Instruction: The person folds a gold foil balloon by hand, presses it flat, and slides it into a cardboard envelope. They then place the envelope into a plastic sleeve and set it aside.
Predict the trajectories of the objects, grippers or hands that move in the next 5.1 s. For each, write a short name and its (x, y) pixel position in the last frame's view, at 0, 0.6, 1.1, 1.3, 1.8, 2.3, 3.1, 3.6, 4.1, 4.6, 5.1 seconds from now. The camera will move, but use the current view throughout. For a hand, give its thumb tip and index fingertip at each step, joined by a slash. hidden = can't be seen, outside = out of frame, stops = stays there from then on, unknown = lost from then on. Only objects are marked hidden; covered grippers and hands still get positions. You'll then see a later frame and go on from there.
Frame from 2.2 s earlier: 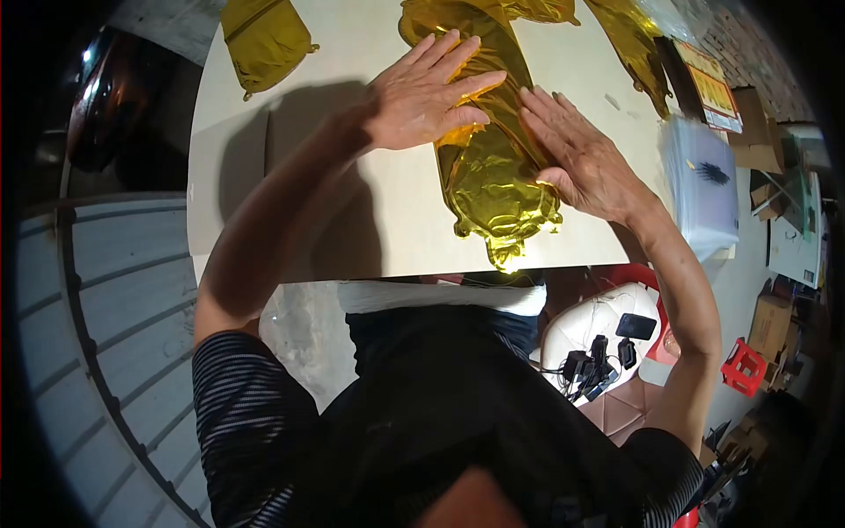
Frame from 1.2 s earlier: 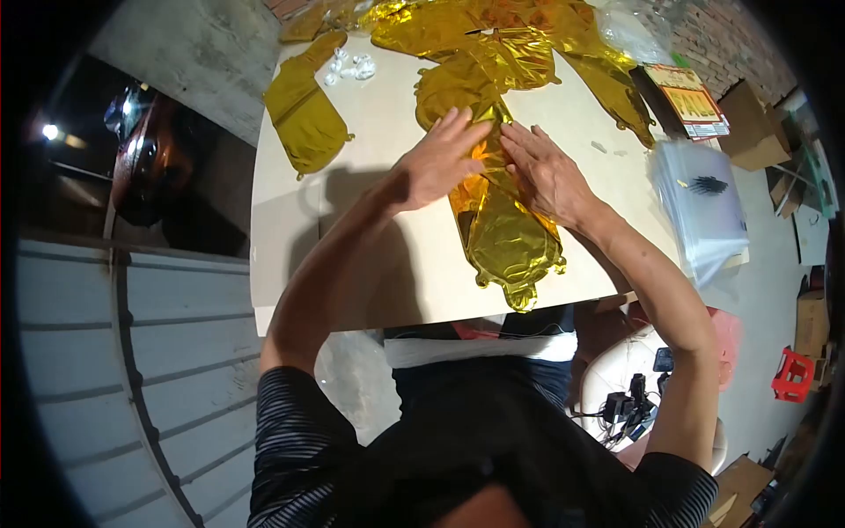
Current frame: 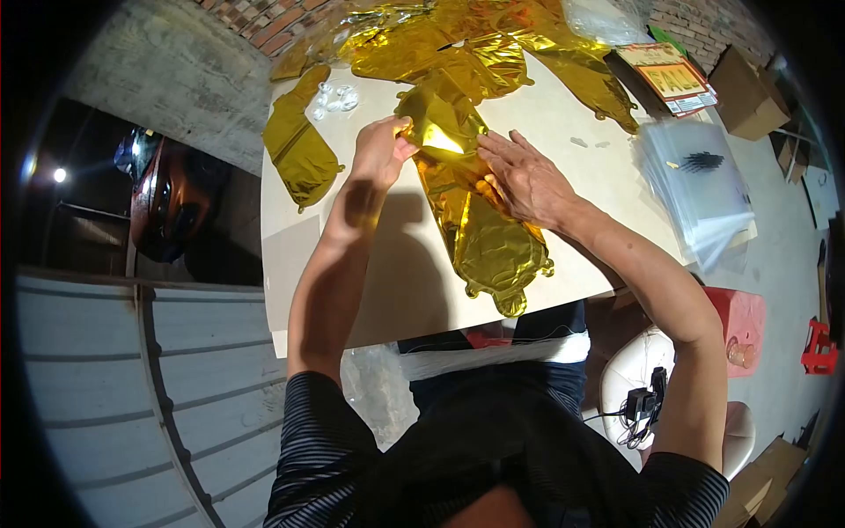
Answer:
left hand: (407, 119)/(409, 114) (408, 121)/(416, 120) (426, 101)/(441, 102) (434, 82)/(439, 93) (425, 85)/(427, 94) (407, 107)/(414, 106) (435, 95)/(446, 98) (432, 88)/(424, 89) (423, 88)/(429, 89) (412, 115)/(415, 105) (436, 115)/(436, 107)

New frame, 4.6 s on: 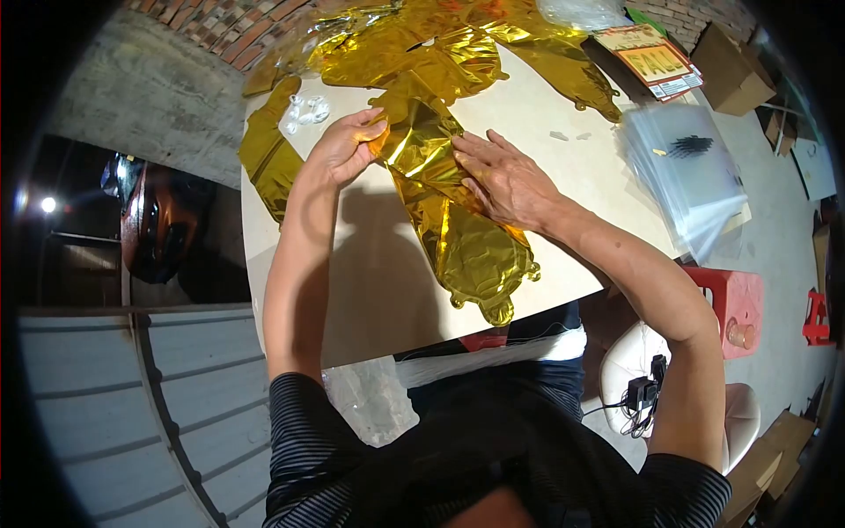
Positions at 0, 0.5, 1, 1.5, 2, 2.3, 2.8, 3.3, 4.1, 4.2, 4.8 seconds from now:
left hand: (383, 123)/(386, 111) (408, 120)/(408, 111) (438, 110)/(416, 115) (422, 128)/(410, 105) (420, 127)/(415, 118) (420, 127)/(410, 113) (416, 136)/(393, 108) (416, 138)/(389, 109) (441, 225)/(423, 174) stops
right hand: (470, 180)/(459, 152) (469, 180)/(459, 154) (470, 180)/(458, 152) (469, 180)/(458, 151) (469, 181)/(459, 147) (468, 180)/(459, 145) (469, 179)/(462, 147) (461, 187)/(462, 148) (472, 159)/(463, 143) (472, 153)/(458, 135) (442, 166)/(423, 136)

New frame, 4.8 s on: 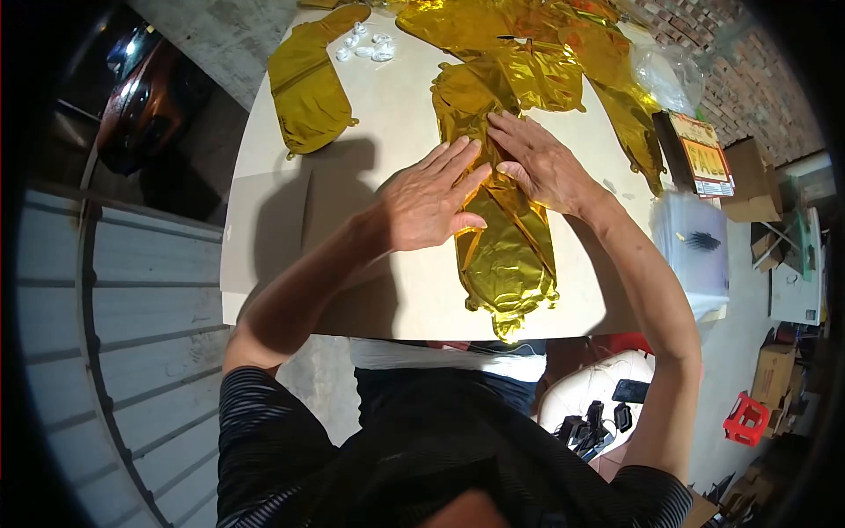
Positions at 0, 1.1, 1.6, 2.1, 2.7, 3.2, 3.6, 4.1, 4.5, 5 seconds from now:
gold foil balloon: (496, 193) (501, 209) (498, 197) (497, 195) (496, 134) (485, 119) (483, 123) (482, 120) (489, 117) (489, 122)
left hand: (481, 224)/(483, 164) (471, 215)/(483, 165) (472, 219)/(482, 165) (448, 211)/(475, 178) (438, 196)/(457, 166) (461, 165)/(430, 109) (453, 151)/(422, 100) (441, 135)/(427, 95) (481, 165)/(489, 118) (488, 156)/(488, 107)
right hand: (502, 165)/(494, 127) (570, 261)/(558, 252) (546, 225)/(527, 211) (543, 221)/(527, 205) (528, 145)/(531, 157) (515, 128)/(523, 147) (506, 129)/(516, 145) (509, 126)/(526, 143) (508, 127)/(522, 143) (517, 138)/(530, 145)

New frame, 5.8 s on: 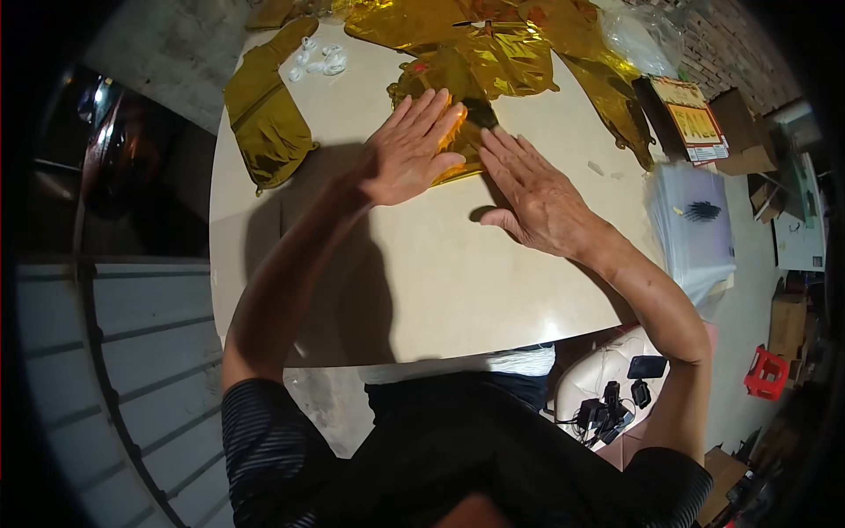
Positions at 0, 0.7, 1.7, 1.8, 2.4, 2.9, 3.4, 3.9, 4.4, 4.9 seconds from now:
left hand: (460, 158)/(459, 104) (451, 162)/(468, 106) (450, 167)/(470, 112) (450, 166)/(469, 111) (453, 162)/(468, 110) (454, 162)/(474, 115) stops
right hand: (485, 210)/(488, 145) (502, 161)/(499, 117) (491, 173)/(496, 129) (495, 173)/(501, 129) (494, 177)/(497, 129) (500, 179)/(502, 136) (501, 180)/(506, 144) (498, 196)/(496, 140) (520, 126)/(497, 108) (509, 125)/(493, 117)

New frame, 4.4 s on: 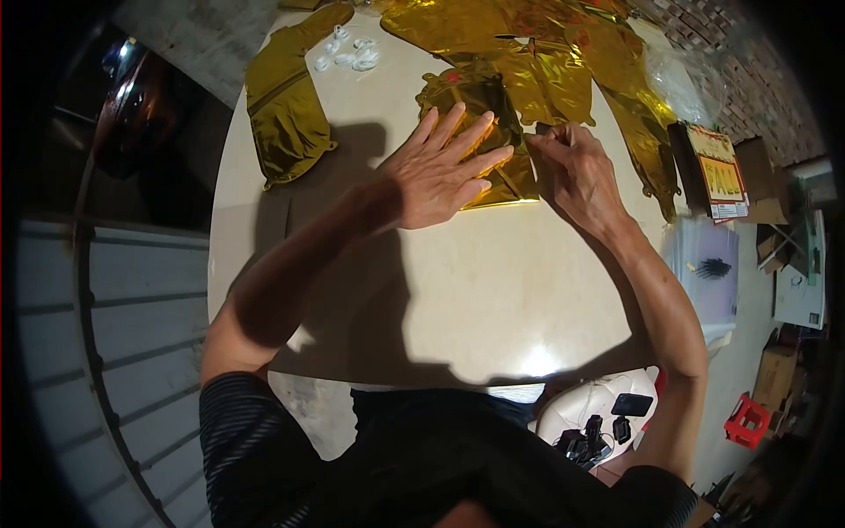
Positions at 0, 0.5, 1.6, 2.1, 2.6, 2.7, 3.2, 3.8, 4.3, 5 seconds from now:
right hand: (551, 159)/(532, 137) (541, 156)/(526, 145) (540, 183)/(525, 160) (512, 105)/(525, 121) (498, 106)/(525, 117) (496, 109)/(520, 119) (506, 102)/(520, 113) (520, 95)/(538, 112) (522, 109)/(557, 128) (514, 123)/(541, 138)

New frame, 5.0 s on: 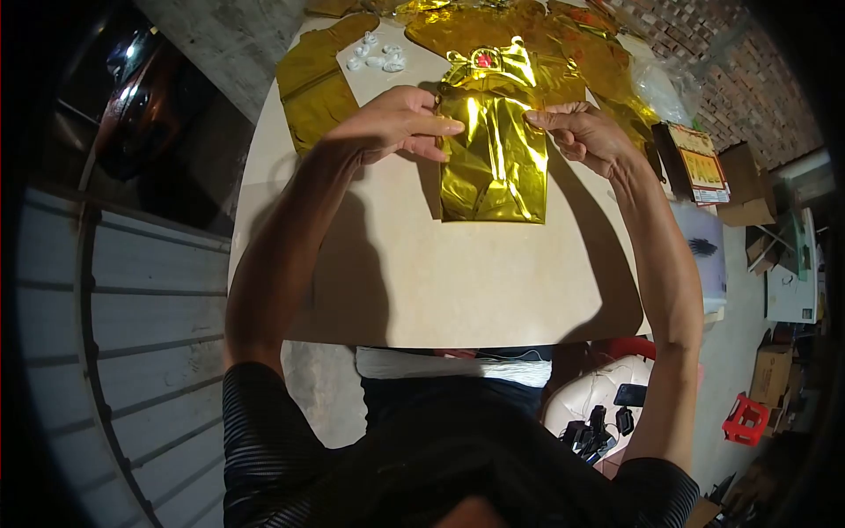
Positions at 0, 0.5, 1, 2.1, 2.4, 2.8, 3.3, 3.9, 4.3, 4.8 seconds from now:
gold foil balloon: (491, 136) (486, 268) (482, 304) (484, 273) (484, 272) (483, 269) (481, 271) (477, 268) (482, 275) (477, 270)
left hand: (465, 126)/(461, 124) (429, 274)/(445, 262) (439, 321)/(454, 313) (450, 317)/(435, 311) (452, 307)/(430, 314) (451, 304)/(434, 292) (448, 307)/(436, 271) (443, 310)/(433, 268) (437, 316)/(435, 273) (442, 299)/(435, 274)
right hand: (528, 114)/(548, 126) (540, 264)/(528, 253) (535, 314)/(522, 306) (528, 298)/(539, 299) (524, 301)/(545, 309) (524, 288)/(538, 295) (519, 302)/(539, 303) (520, 292)/(539, 294) (528, 317)/(540, 304) (524, 296)/(546, 297)

